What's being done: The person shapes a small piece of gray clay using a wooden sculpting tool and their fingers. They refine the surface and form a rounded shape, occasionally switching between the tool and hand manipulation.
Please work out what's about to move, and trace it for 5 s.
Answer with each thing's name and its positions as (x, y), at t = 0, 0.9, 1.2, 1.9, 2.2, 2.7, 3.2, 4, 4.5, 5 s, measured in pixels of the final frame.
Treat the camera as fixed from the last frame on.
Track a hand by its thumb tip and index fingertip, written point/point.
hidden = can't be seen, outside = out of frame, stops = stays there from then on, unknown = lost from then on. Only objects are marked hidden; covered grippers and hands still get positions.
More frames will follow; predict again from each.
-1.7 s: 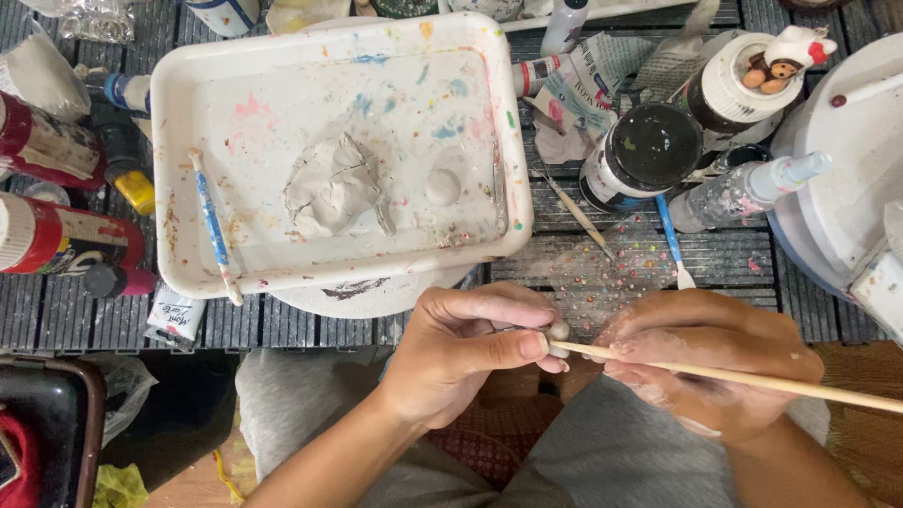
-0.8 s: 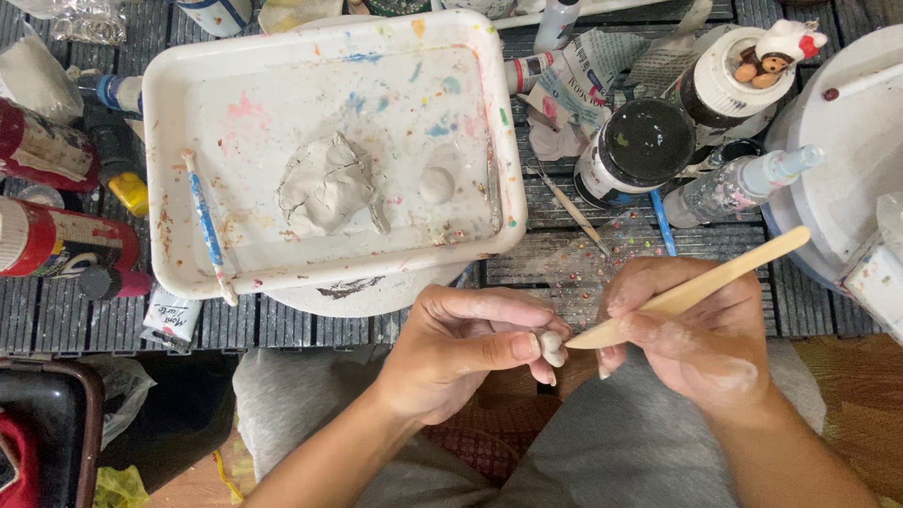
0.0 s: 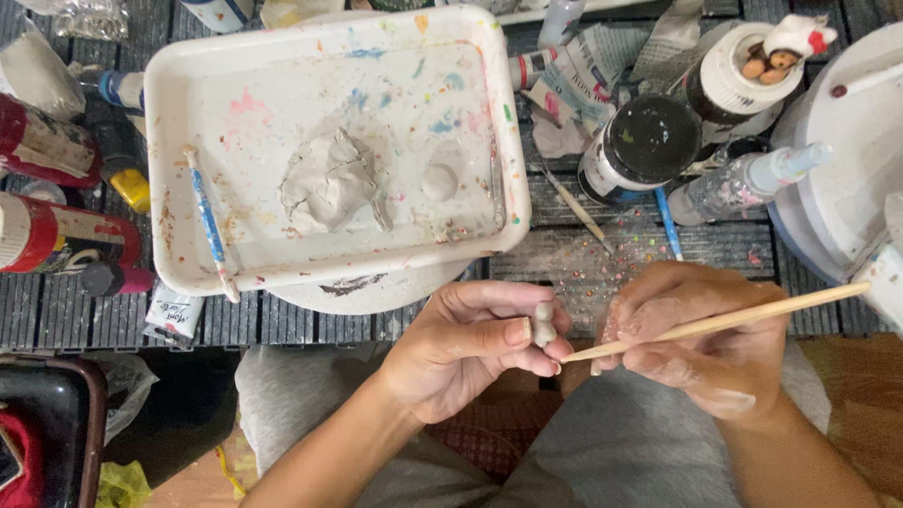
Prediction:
small gray clay piece: (543, 325) (534, 320) (540, 329) (561, 318) (552, 329) (545, 324) (544, 327) (542, 331) (549, 363) (551, 370)
wooden sculpting tool: (715, 323) (705, 281) (664, 338) (735, 413) (799, 388) (686, 425) (675, 424) (691, 400) (740, 382) (719, 435)
left hand: (513, 327)/(540, 298) (534, 337)/(549, 227) (536, 343)/(557, 250) (527, 328)/(553, 299) (530, 340)/(545, 313) (544, 336)/(543, 307) (544, 351)/(531, 330) (546, 338)/(527, 332) (526, 358)/(548, 337) (528, 367)/(542, 342)
right hand: (633, 357)/(631, 326) (649, 294)/(648, 341) (570, 354)/(659, 355) (572, 343)/(672, 369) (676, 349)/(674, 364) (616, 382)/(616, 338) (610, 383)/(605, 335) (614, 368)/(590, 328) (629, 395)/(624, 352) (582, 412)/(592, 368)

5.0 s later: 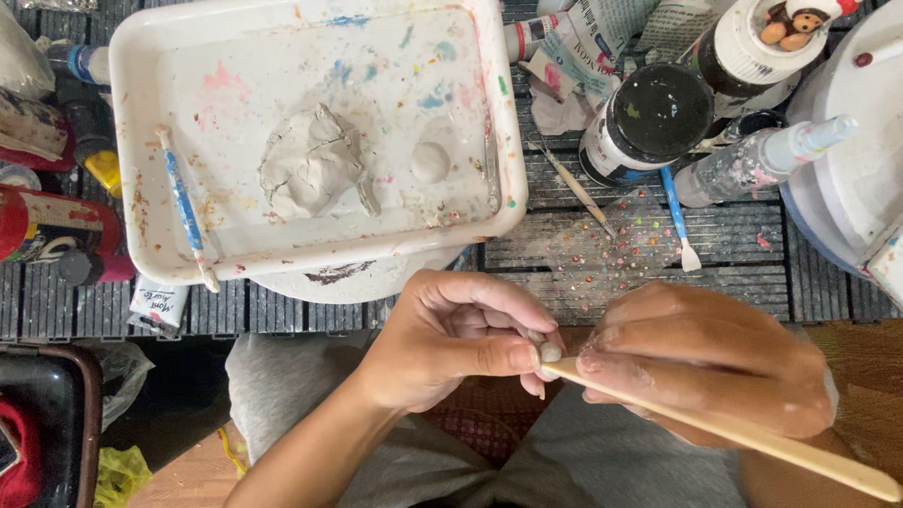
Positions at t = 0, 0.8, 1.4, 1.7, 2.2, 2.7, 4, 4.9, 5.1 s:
small gray clay piece: (549, 357) (562, 351) (564, 350) (572, 357) (552, 324) (556, 333) (550, 333) (558, 298) (559, 300)
wooden sculpting tool: (722, 428) (739, 336) (737, 349) (740, 330) (740, 365) (734, 378) (737, 361) (737, 332) (735, 334)
left hand: (524, 354)/(540, 329) (537, 361)/(551, 334) (539, 360)/(551, 332) (544, 365)/(561, 336) (526, 338)/(541, 284) (535, 353)/(554, 312) (525, 342)/(559, 300) (530, 316)/(560, 269) (531, 311)/(564, 280)
right hand: (580, 401)/(590, 358) (624, 366)/(619, 330) (614, 361)/(614, 328) (629, 343)/(618, 330) (628, 367)/(627, 333) (618, 361)/(617, 334) (607, 352)/(617, 323) (623, 317)/(626, 291) (619, 320)/(622, 295)

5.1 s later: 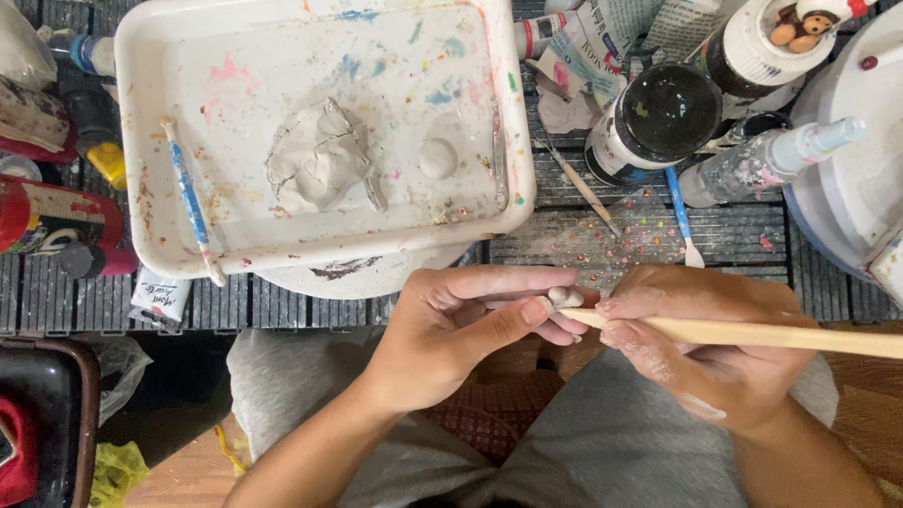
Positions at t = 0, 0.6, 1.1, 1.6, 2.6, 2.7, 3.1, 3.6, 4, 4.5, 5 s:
small gray clay piece: (563, 299) (563, 309) (386, 207) (344, 180) (353, 186) (350, 185) (357, 185) (352, 185) (335, 183) (350, 188) (361, 188)
wooden sculpting tool: (738, 334) (746, 331) (664, 224) (527, 130) (523, 120) (518, 121) (528, 127) (503, 125) (533, 119) (523, 123) (518, 124)
white paint-stained tray: (325, 127) (325, 127) (325, 127) (325, 127) (343, 130) (343, 129) (341, 129) (342, 130) (342, 129) (347, 132) (353, 132)
left hand: (535, 309)/(568, 279) (540, 319)/(570, 282) (376, 228)/(376, 186) (346, 191)/(336, 165) (354, 198)/(347, 171) (352, 198)/(345, 171) (361, 203)/(344, 162) (357, 202)/(338, 165) (339, 201)/(317, 171) (353, 200)/(351, 167) (361, 204)/(357, 169)
right hand: (622, 319)/(626, 294) (634, 318)/(637, 291) (570, 225)/(552, 202) (455, 170)/(436, 147) (457, 166)/(440, 161) (449, 165)/(437, 155) (459, 171)/(442, 159) (436, 166)/(422, 158) (451, 167)/(438, 150) (446, 158)/(434, 148) (443, 159)/(429, 147)

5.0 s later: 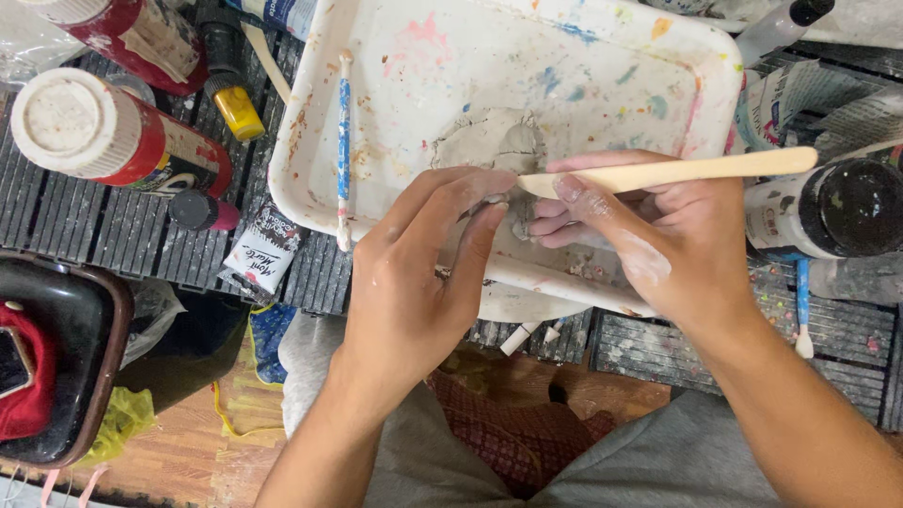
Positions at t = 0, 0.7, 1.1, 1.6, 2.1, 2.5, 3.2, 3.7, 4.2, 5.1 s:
small gray clay piece: (497, 199) (475, 188) (561, 268) (603, 325) (595, 324) (600, 330) (600, 342) (601, 346) (607, 352) (611, 358)
wooden sculpting tool: (667, 172) (677, 162) (768, 326) (759, 403) (776, 415) (766, 412) (759, 431) (758, 434) (766, 427) (767, 428)
left hand: (490, 215)/(501, 179) (472, 211)/(477, 170) (531, 260)/(563, 231) (586, 311)/(614, 292) (584, 325)/(607, 296) (590, 320)/(612, 302) (584, 334)/(615, 316) (585, 337)/(615, 313) (585, 345)/(615, 324) (592, 352)/(623, 328)
right hand: (572, 186)/(556, 167) (591, 182)/(571, 170) (689, 310)/(674, 276) (662, 374)/(679, 337) (670, 380)/(694, 348) (666, 376)/(676, 341) (653, 392)/(668, 352) (654, 394)/(673, 361) (662, 395)/(681, 363) (671, 402)/(688, 370)

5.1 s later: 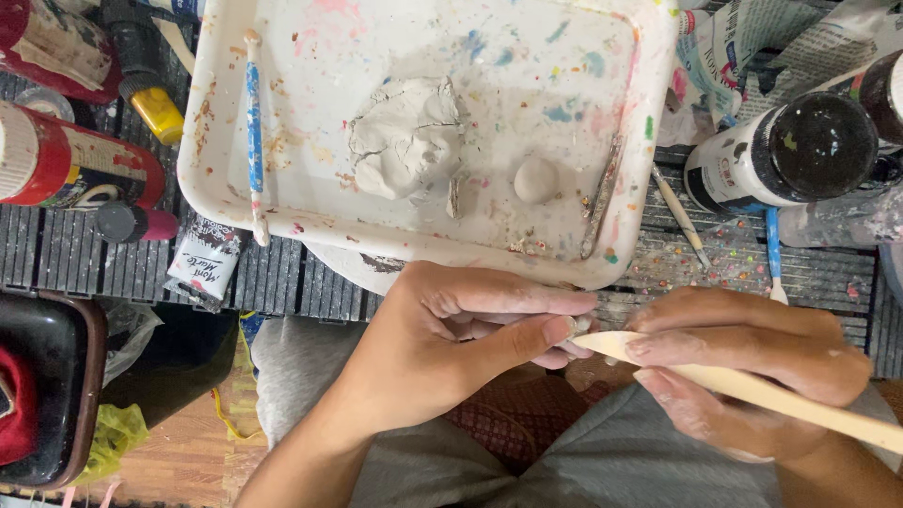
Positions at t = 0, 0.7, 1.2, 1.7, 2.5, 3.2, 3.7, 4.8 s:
small gray clay piece: (576, 332) (581, 353) (581, 348) (585, 328) (580, 311) (585, 290) (589, 291) (590, 279)
wooden sculpting tool: (745, 387) (764, 380) (764, 389) (740, 424) (658, 432) (718, 422) (660, 430) (744, 360)
left hand: (555, 327)/(587, 299) (556, 337)/(589, 327) (560, 336)/(593, 317) (553, 328)/(580, 297) (554, 310)/(573, 280) (565, 317)/(586, 262) (560, 301)/(578, 269) (565, 299)/(591, 242)
right hand: (649, 369)/(662, 335) (678, 376)/(686, 339) (676, 382)/(674, 345) (618, 421)/(598, 363) (613, 387)/(632, 360) (643, 375)/(665, 334) (613, 369)/(626, 337) (660, 334)/(632, 310)

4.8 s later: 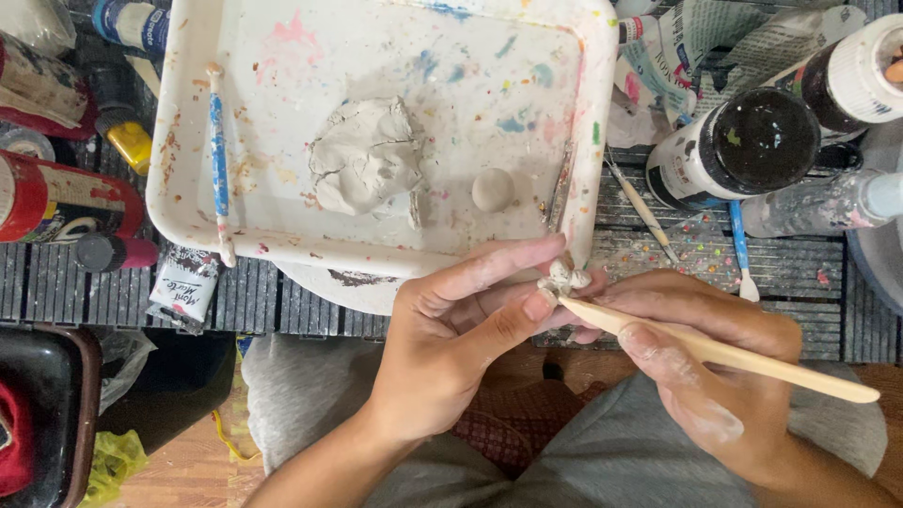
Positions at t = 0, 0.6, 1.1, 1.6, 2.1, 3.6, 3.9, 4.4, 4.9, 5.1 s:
small gray clay piece: (562, 281) (572, 307) (566, 307) (564, 313) (573, 315) (578, 342) (581, 341) (577, 340) stops
wooden sculpting tool: (717, 351) (737, 358) (748, 386) (742, 369) (752, 368) (755, 306) (712, 291) (702, 277) (749, 335) (747, 313)
left hand: (538, 302)/(561, 244) (548, 335)/(564, 282) (547, 342)/(551, 286) (543, 338)/(551, 287) (552, 342)/(563, 288) (541, 353)/(572, 314) (547, 347)/(576, 310) (542, 339)/(574, 312) stops
right hand: (636, 331)/(609, 309) (654, 341)/(628, 320) (659, 354)/(632, 328) (664, 347)/(635, 325) (684, 348)/(649, 316) (679, 330)/(652, 309) (677, 329)/(642, 320) (663, 315)/(627, 314) (656, 343)/(641, 326) (663, 340)/(639, 326)

